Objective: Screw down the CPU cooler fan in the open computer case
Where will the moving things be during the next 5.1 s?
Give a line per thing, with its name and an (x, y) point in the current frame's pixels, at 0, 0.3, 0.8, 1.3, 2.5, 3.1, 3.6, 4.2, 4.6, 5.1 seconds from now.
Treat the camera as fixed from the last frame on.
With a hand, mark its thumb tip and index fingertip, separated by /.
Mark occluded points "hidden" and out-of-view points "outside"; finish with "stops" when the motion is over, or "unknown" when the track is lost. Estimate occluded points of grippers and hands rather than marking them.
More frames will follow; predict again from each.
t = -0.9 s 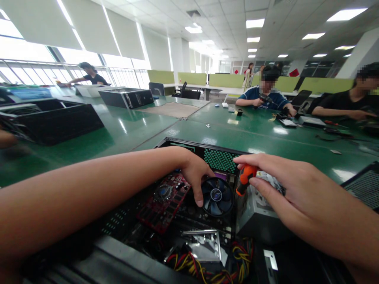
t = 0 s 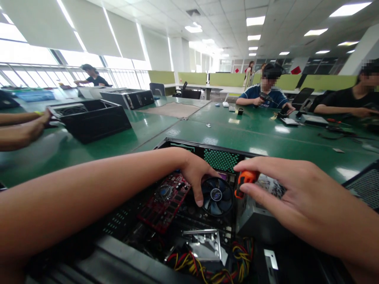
orange and black screwdriver: (244, 181) (239, 179) (214, 193) (214, 193) (218, 195) (225, 193) (259, 159) (250, 168) (238, 169) (241, 168)
left hand: (198, 211)/(221, 191) (194, 208)/(224, 184) (189, 200)/(221, 175) (190, 203)/(221, 177) (192, 202)/(223, 178) (192, 200)/(221, 176) (194, 194)/(223, 174) (192, 195)/(220, 175) (195, 200)/(222, 179) (194, 200)/(223, 177)
right hand: (246, 181)/(230, 176) (244, 178)/(227, 171) (234, 190)/(207, 194) (235, 192)/(208, 191) (237, 208)/(222, 197) (227, 197)/(222, 196) (253, 155)/(252, 157) (244, 181)/(245, 175) (231, 166)/(232, 175) (236, 166)/(236, 176)

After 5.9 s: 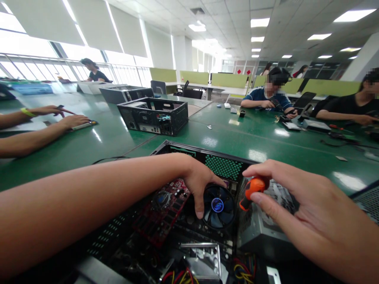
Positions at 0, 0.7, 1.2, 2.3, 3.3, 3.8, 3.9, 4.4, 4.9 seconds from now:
orange and black screwdriver: (251, 192) (260, 208) (261, 211) (247, 218) (229, 226) (227, 224) (228, 225) (234, 225) (237, 233)
left hand: (195, 217)/(226, 189) (200, 229)/(230, 198) (197, 229)/(228, 199) (192, 223)/(225, 202) (193, 223)/(225, 203) (193, 223)/(226, 200) (193, 224)/(227, 199) (196, 228)/(226, 192) (196, 227)/(228, 196)
right hand: (258, 190)/(244, 184) (263, 214)/(249, 196) (260, 210)/(255, 210) (243, 218)/(235, 218) (255, 226)/(230, 216) (251, 223)/(224, 223) (251, 224)/(227, 227) (254, 224)/(229, 227) (250, 255)/(252, 239)

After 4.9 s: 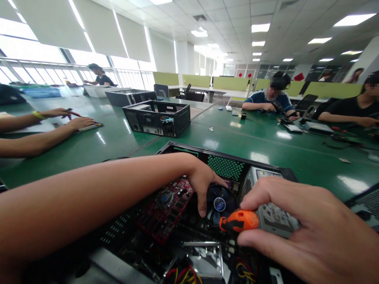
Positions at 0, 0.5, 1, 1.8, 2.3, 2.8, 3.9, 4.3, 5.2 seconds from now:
orange and black screwdriver: (238, 222) (238, 221) (249, 214) (258, 197) (256, 199) (258, 198) (265, 207) (264, 202) (264, 198)
right hand: (249, 240)/(252, 227) (258, 219)/(232, 229) (265, 217)/(251, 211) (267, 204)/(247, 193) (265, 204)/(243, 195) (270, 228)/(260, 205) (270, 227)/(272, 219) (278, 209)/(255, 202) (276, 198)/(251, 190)

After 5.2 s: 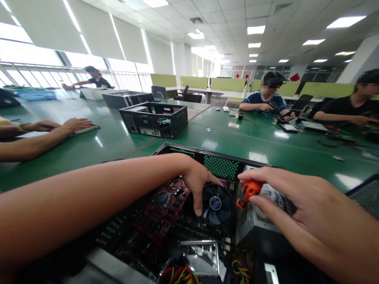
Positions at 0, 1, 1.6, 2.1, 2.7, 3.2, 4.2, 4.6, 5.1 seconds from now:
orange and black screwdriver: (248, 192) (226, 216) (227, 222) (227, 223) (231, 216) (257, 190) (252, 198) (248, 205) (255, 200)
right hand: (259, 193)/(237, 186) (242, 227)/(223, 217) (238, 221)/(223, 229) (242, 222)/(223, 238) (247, 214)/(227, 227) (269, 192)/(252, 180) (255, 198)/(248, 198) (257, 209)/(234, 201) (253, 207)/(249, 207)

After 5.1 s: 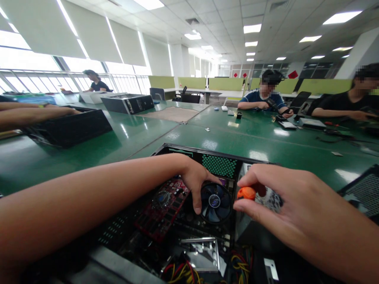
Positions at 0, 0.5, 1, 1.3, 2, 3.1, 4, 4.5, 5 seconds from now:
orange and black screwdriver: (245, 194) (242, 189) (216, 212) (217, 212) (222, 215) (236, 187) (241, 195) (237, 188) (237, 195)
left hand: (193, 216)/(223, 196) (193, 217)/(222, 197) (194, 216)/(221, 188) (194, 216)/(221, 188) (195, 216)/(223, 188) (190, 216)/(219, 196) (190, 215)/(219, 193) (190, 215)/(220, 195) (190, 217)/(220, 197)
right hand: (243, 200)/(239, 201) (248, 191)/(226, 186) (237, 206)/(202, 206) (242, 212)/(205, 211) (232, 211)/(216, 216) (245, 186)/(227, 184) (236, 194)/(237, 199) (249, 187)/(228, 182) (234, 201)/(230, 190)

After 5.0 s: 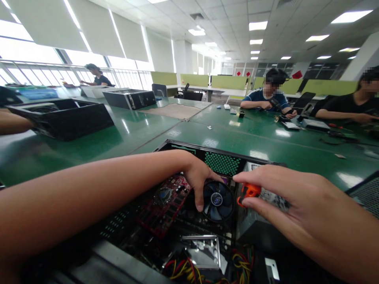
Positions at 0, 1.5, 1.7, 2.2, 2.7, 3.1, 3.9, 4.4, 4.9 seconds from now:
orange and black screwdriver: (248, 192) (231, 209) (228, 206) (238, 193) (249, 183) (247, 184) (255, 200) stops
right hand: (245, 198)/(240, 188) (244, 214)/(228, 222) (247, 203)/(216, 204) (241, 213)/(235, 203) (250, 202)/(240, 187) (255, 182)/(237, 177) (251, 199)/(266, 213) (267, 200)/(246, 195) (247, 202)/(264, 212)

